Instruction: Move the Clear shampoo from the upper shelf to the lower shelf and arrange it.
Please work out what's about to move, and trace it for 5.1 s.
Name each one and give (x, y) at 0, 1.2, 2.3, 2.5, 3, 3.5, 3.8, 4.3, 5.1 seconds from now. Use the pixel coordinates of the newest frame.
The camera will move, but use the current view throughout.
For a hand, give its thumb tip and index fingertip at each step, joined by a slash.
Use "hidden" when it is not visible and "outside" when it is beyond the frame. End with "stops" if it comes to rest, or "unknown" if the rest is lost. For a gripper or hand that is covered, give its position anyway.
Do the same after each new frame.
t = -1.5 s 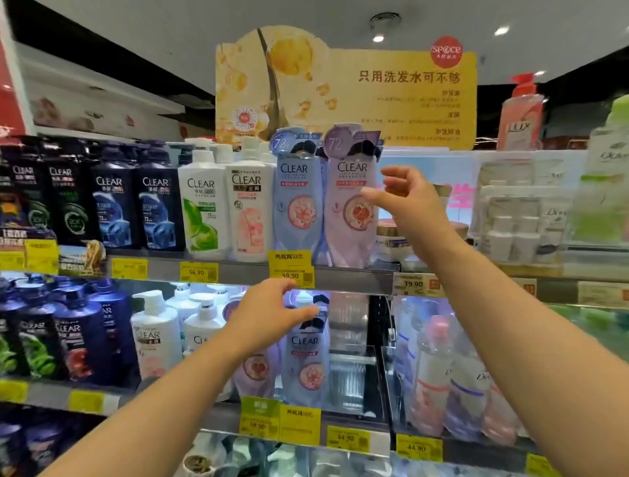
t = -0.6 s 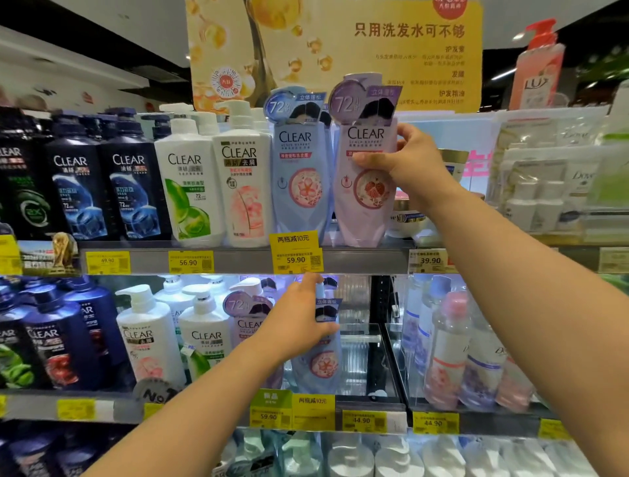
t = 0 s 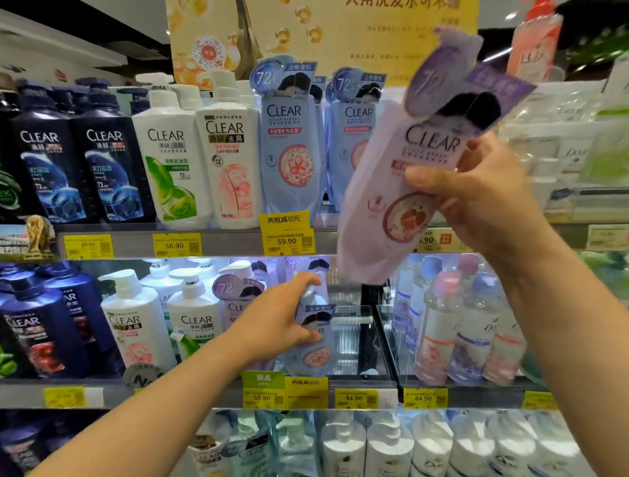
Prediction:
lilac Clear shampoo bottle: (408, 177) (304, 323) stops
light blue Clear shampoo bottle: (311, 339) (250, 381) (375, 195) (384, 132) (354, 149) (353, 149) (355, 143) stops
white and green Clear pump bottle: (173, 159) (173, 159) (173, 159) (173, 159) (173, 159) (173, 159) (173, 159) (167, 162) (152, 159)
white and pink Clear pump bottle: (140, 329) (140, 329) (140, 329) (140, 329) (140, 329) (140, 329) (140, 329) (140, 329) (107, 321)
left hand: (325, 336)/(322, 282) (262, 363)/(259, 294) (376, 125)/(326, 64) (324, 141)/(314, 136) (309, 193)/(305, 190) (283, 195)/(280, 188) (155, 186)/(150, 182) (132, 268)/(109, 255) (143, 314)/(132, 285)
right hand: (408, 178)/(415, 139) (289, 326)/(306, 290) (381, 180)/(389, 133) (390, 114)/(406, 80) (351, 138)/(363, 109) (355, 126)/(371, 106) (258, 103)/(272, 83) (140, 110)/(171, 73) (124, 155)/(150, 108)

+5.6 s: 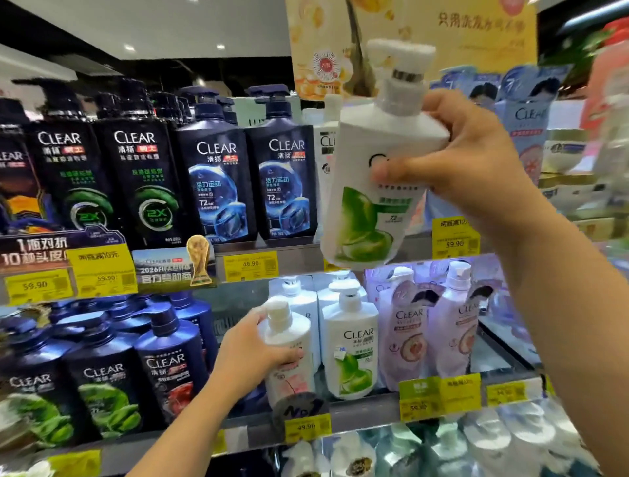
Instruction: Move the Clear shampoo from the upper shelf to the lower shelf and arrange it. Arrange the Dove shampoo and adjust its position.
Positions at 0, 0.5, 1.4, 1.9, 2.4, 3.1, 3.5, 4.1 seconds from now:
white and green Clear pump bottle: (378, 172) (303, 324) (295, 349) (298, 348) stops
white and pink Clear pump bottle: (288, 359) (234, 363) (229, 378) (275, 321) (377, 138) (368, 165) (353, 171) (355, 170)
left hand: (302, 353)/(281, 311) (253, 350)/(230, 299) (246, 368)/(228, 314) (300, 300)/(286, 240) (400, 111)/(379, 60) (392, 137)/(347, 118) (361, 142)/(333, 135) (501, 266)/(485, 256)
right hand: (376, 177)/(391, 115) (299, 328)/(305, 278) (292, 345)/(302, 310) (339, 268)/(337, 271) (437, 165)/(434, 161) (435, 143)/(434, 107) (419, 140)/(415, 101) (508, 287)/(497, 278)

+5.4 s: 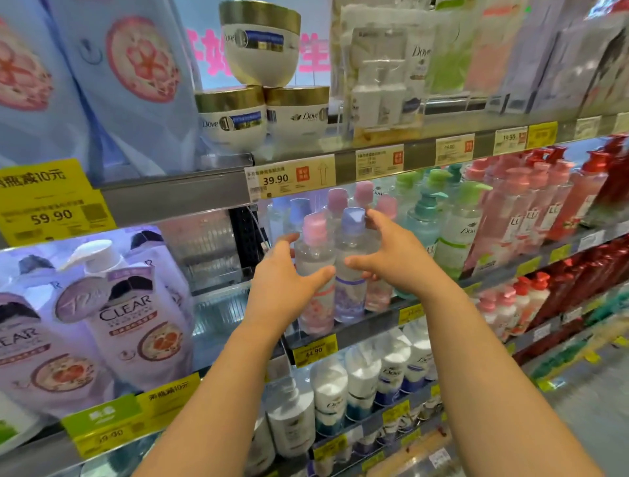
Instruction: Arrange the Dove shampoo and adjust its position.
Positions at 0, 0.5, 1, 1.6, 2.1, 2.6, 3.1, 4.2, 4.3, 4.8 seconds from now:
pink Dove pump bottle: (316, 275) (314, 275) (346, 266) stops
blue Dove pump bottle: (351, 268) (359, 269) (414, 240) (373, 257) (316, 273) stops
teal Lux pump bottle: (425, 228) (425, 228) (425, 228) (425, 228) (425, 228) (425, 228) (425, 228) (384, 262) (386, 261) (448, 247)
green Dove pump bottle: (459, 231) (459, 231) (459, 231) (459, 231) (459, 231) (459, 231) (459, 231) (495, 226) (495, 226) (500, 217)
left hand: (333, 266)/(297, 232) (333, 268)/(300, 235) (372, 255)/(327, 228) (297, 274)/(306, 257) (288, 300)/(312, 283) (285, 232)/(296, 248) (453, 225)/(433, 195) (468, 224)/(433, 210) (470, 223)/(441, 213) (552, 196)/(505, 176)
right hand: (345, 257)/(357, 208) (357, 272)/(369, 226) (417, 231)/(430, 180) (375, 246)/(365, 198) (305, 266)/(316, 236) (338, 243)/(339, 205) (466, 203)/(471, 193) (464, 225)/(464, 196) (463, 226)/(463, 198) (482, 226)/(469, 203)

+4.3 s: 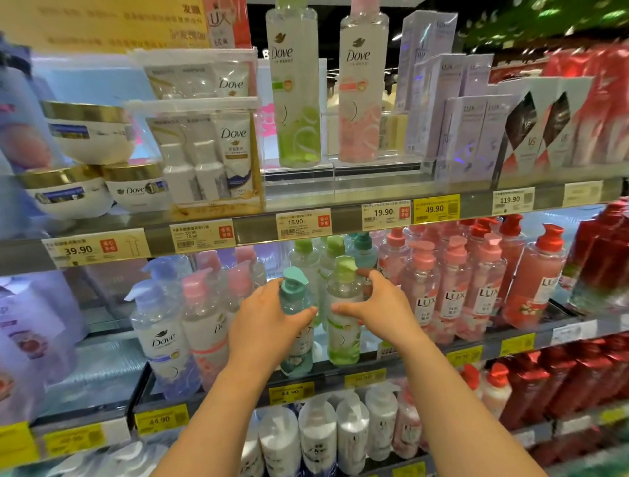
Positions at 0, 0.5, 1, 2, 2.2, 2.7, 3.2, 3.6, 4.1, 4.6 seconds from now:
teal Lux pump bottle: (296, 325) (342, 322) (390, 289) (399, 298) (402, 296) (386, 280) stops
green Dove pump bottle: (344, 313) (342, 305) (340, 296) (340, 296) (340, 296) (340, 296) (340, 296) (340, 296) (340, 296) (333, 309)
green Dove pump bottle: (295, 79) (295, 79) (295, 79) (295, 79) (295, 79) (295, 79) (295, 76) (310, 59) (289, 265) (297, 308)
left hand: (320, 305)/(298, 289) (370, 291)/(342, 259) (414, 276)/(386, 257) (414, 280)/(379, 274) (412, 281)/(383, 259) (342, 176)/(328, 176) (295, 168)/(286, 164) (265, 141)/(250, 132) (316, 256)/(292, 228) (318, 303)/(273, 274)
right hand: (330, 304)/(355, 269) (358, 307)/(360, 276) (449, 292)/(444, 282) (427, 262)/(422, 254) (421, 254)/(416, 245) (365, 155)/(366, 142) (272, 121)/(312, 81) (277, 127)/(328, 66) (298, 321)/(294, 261) (317, 303)/(339, 274)

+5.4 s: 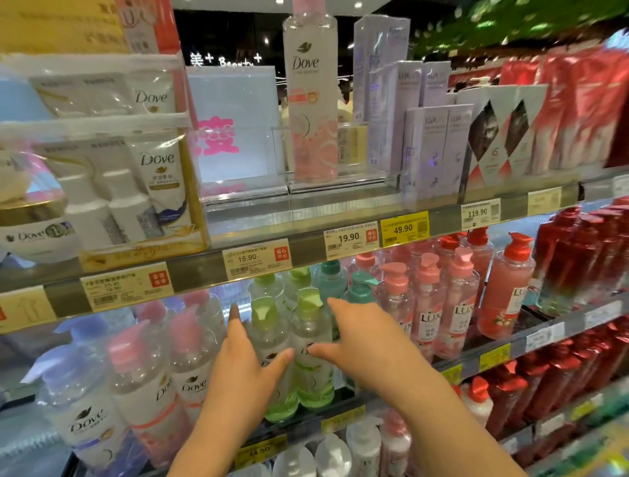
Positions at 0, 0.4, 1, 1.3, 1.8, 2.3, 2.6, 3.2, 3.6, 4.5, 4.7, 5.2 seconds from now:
green Dove pump bottle: (272, 362) (278, 376) (278, 376) (278, 376) (278, 376) (278, 376) (278, 376) (278, 376) (278, 376) (278, 376) (278, 376) (263, 365)
pink Dove pump bottle: (312, 90) (312, 90) (315, 77) (291, 123) (268, 309) (267, 387) (256, 400) (230, 379) (224, 383) (233, 382) stops
left hand: (295, 347)/(231, 297) (294, 284)/(269, 252) (281, 325)/(268, 312) (237, 317)/(228, 303) (246, 323)/(250, 295) (252, 390)/(242, 364) (241, 408)/(241, 361) (207, 361)/(186, 302) (198, 366)/(174, 306) (218, 368)/(192, 309) (248, 361)/(227, 297) (244, 357)/(223, 299)
right hand: (304, 343)/(325, 309) (317, 134)/(349, 106) (289, 107)/(335, 64) (276, 171)/(302, 115) (274, 307)/(264, 286) (253, 367)/(264, 340) (226, 377)/(253, 333) (193, 373)/(225, 311) (178, 384)/(221, 331) (257, 323)/(263, 280) (252, 326)/(263, 276) (261, 337)/(251, 279)

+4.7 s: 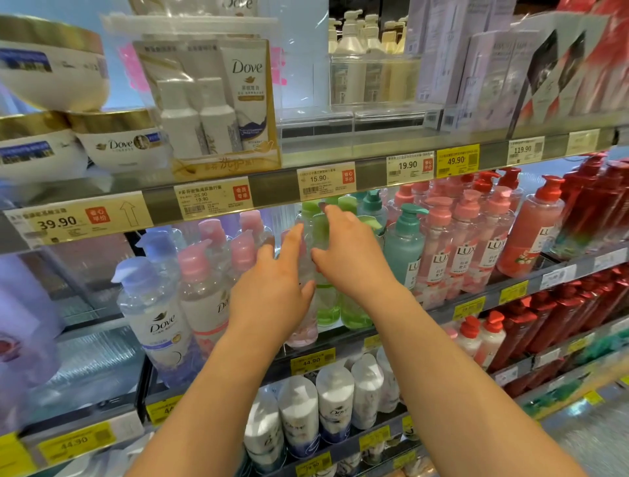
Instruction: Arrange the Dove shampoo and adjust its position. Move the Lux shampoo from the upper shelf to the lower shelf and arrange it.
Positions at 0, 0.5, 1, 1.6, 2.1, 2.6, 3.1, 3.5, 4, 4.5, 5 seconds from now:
left hand: (314, 277)/(294, 219) (309, 274)/(290, 222) (308, 276)/(287, 221) (440, 271)/(423, 242) (564, 239)/(550, 221) (582, 219)/(569, 201) (585, 222)/(576, 204) (562, 225)/(560, 209) (572, 219)/(565, 206) outside (522, 178)/(519, 155)
right hand: (316, 247)/(322, 204) (319, 260)/(308, 208) (307, 272)/(300, 218) (434, 236)/(426, 220) (583, 196)/(585, 195) (591, 191)/(592, 190) (586, 181)/(586, 177) (554, 195)/(556, 190) (579, 203)/(588, 196) outside (562, 127)/(560, 115)

